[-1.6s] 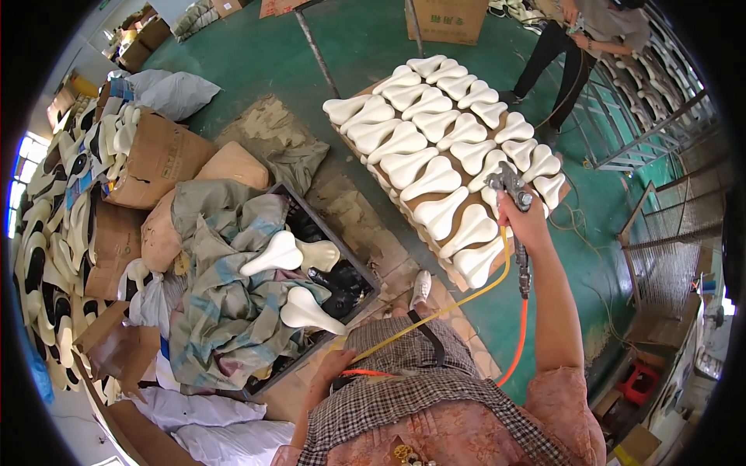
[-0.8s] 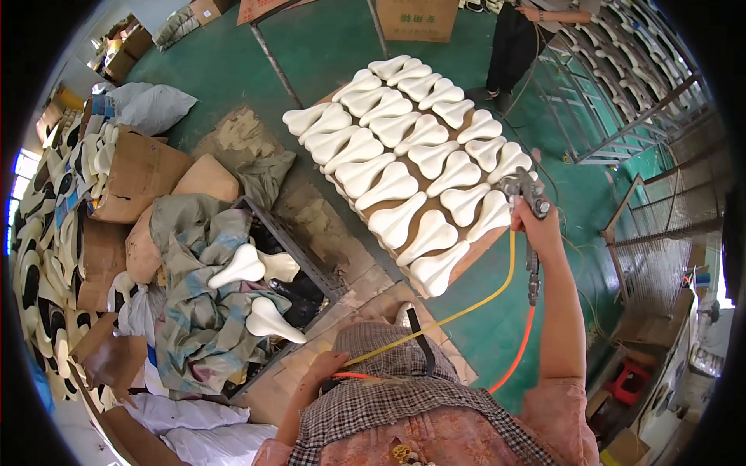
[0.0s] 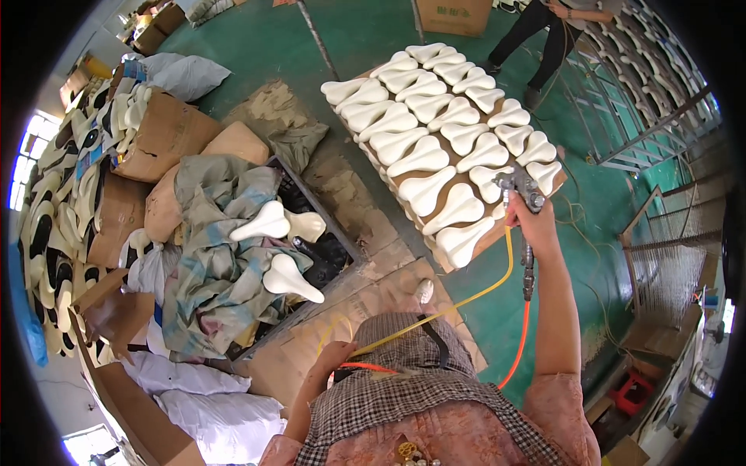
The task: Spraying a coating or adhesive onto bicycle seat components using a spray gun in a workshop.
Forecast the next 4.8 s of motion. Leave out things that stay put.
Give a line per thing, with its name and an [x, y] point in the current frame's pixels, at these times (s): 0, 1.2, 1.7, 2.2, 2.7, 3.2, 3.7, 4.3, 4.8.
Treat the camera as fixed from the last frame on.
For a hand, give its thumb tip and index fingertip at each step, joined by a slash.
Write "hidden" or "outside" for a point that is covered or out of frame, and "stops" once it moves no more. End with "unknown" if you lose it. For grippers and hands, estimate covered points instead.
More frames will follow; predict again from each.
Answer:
metal spray gun: [523, 189] [562, 231] [510, 266] [572, 230] [611, 235] [573, 283] [536, 308] [612, 270] [617, 281]
yellow and orange hoses: [441, 313] [451, 325] [435, 348] [490, 334] [529, 333] [496, 373] [477, 393] [525, 372] [526, 369]
left hand: [354, 344]/[350, 353] [356, 346]/[347, 353] [355, 358]/[346, 364] [397, 353]/[387, 361] [429, 359]/[419, 366] [408, 390]/[398, 395] [399, 400]/[392, 403] [428, 390]/[417, 395] [429, 393]/[417, 397]
right hand: [508, 196]/[508, 206] [550, 232]/[550, 236] [496, 272]/[498, 264] [559, 237]/[558, 233] [599, 237]/[598, 234] [568, 286]/[566, 282] [526, 318]/[524, 304] [601, 274]/[600, 269] [608, 282]/[606, 281]

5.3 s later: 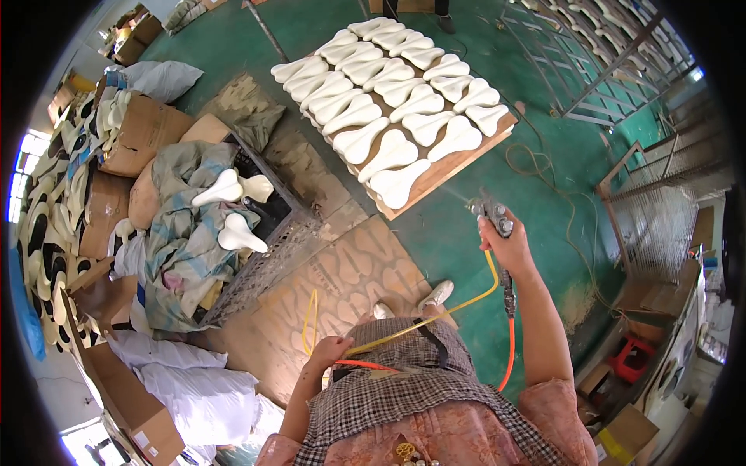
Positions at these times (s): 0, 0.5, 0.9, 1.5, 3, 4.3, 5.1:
metal spray gun: [494, 216] [484, 210] [578, 176] [565, 155] [616, 164] [486, 74] [446, 189]
yellow and orange hoses: [434, 318] [455, 300] [507, 258] [549, 167] [607, 162] [495, 184] [399, 236]
wooden board loaded with white saddles: [393, 105] [393, 105] [393, 105] [400, 107] [504, 50] [504, 8] hidden
white grooved foam saddle: hidden hidden hidden hidden hidden [415, 150] [364, 148]
left hand: [351, 340]/[345, 348] [384, 320]/[375, 330] [432, 233]/[433, 242] [416, 200]/[423, 197] [543, 100]/[544, 97] [416, 285]/[420, 289] [369, 184]/[364, 180]
right hand: [481, 221]/[483, 210] [477, 219]/[473, 209] [579, 178]/[569, 179] [567, 156]/[562, 159] [616, 162]/[613, 166] [489, 73]/[484, 81] [446, 188]/[444, 195]

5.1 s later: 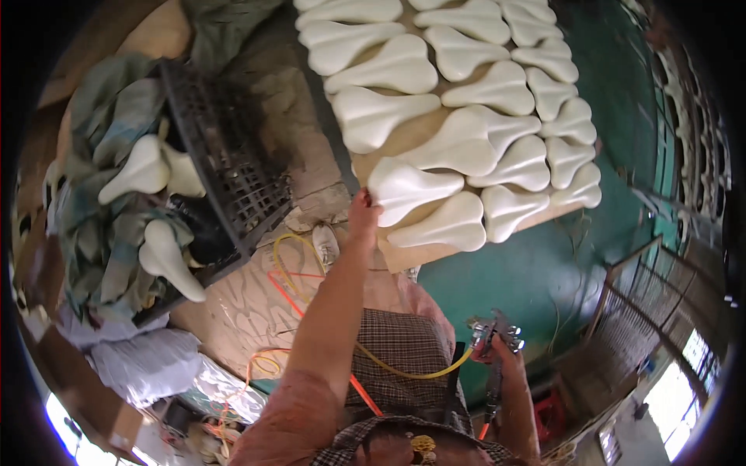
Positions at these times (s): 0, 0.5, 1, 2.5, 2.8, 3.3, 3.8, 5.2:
metal spray gun: [497, 334] [445, 342] [458, 338] [502, 255] [536, 307] [534, 322] hidden [340, 82]
yellow and orange hoses: [408, 375] [370, 377] [378, 368] [438, 258] [453, 319] [452, 343] [514, 425] [322, 107]
white grooved foam saddle: [455, 144] [455, 144] [427, 156] [417, 135] stops
left hand: [381, 206]/[375, 190] [349, 201]/[327, 187] [376, 188]/[376, 160] [360, 213]/[341, 210] [379, 263]/[374, 259] [441, 295]/[432, 294] [337, 395]/[343, 381] outside
right hand: [497, 337]/[489, 338] [441, 347]/[432, 351] [455, 341]/[446, 345] [499, 246]/[496, 246] [538, 311]/[526, 306] [541, 330]/[521, 325] unknown

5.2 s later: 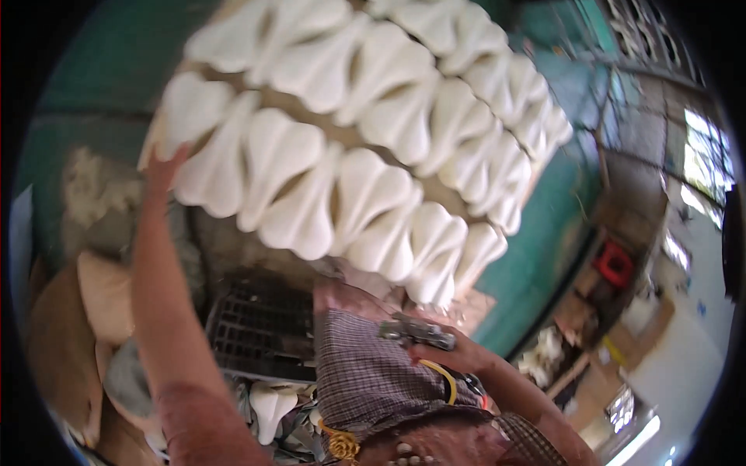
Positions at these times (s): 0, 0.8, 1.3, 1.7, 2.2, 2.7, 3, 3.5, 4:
metal spray gun: [417, 333] [426, 314] [445, 308] [436, 294] [398, 309] [404, 308] [400, 309] [393, 300] [389, 308]
yellow and orange hoses: [450, 382] [445, 372] [451, 362] [439, 360] [437, 370] [444, 373] [429, 372] [380, 379] [377, 367]
white foam saddle: [190, 111] [256, 124] [293, 142] [281, 157] stops
smooth white foam saddle: [272, 408] [272, 408] [272, 402] [273, 398] [274, 393] [272, 415] [172, 224] [231, 168] [216, 180]
left hand: [186, 149]/[154, 144] [250, 158]/[222, 143] [266, 181]/[244, 173] [205, 317]/[187, 318] [261, 403]/[269, 397] [269, 413]/[263, 413] [189, 239]/[162, 238] [236, 172]/[218, 150] [201, 96]/[186, 92]
right hand: [417, 354]/[404, 327] [419, 325]/[412, 301] [435, 324]/[426, 315] [443, 303]/[436, 308] [404, 316]/[404, 318] [403, 321]/[406, 320] [400, 321]/[400, 323] [397, 305]/[389, 315] [381, 315]/[375, 320]

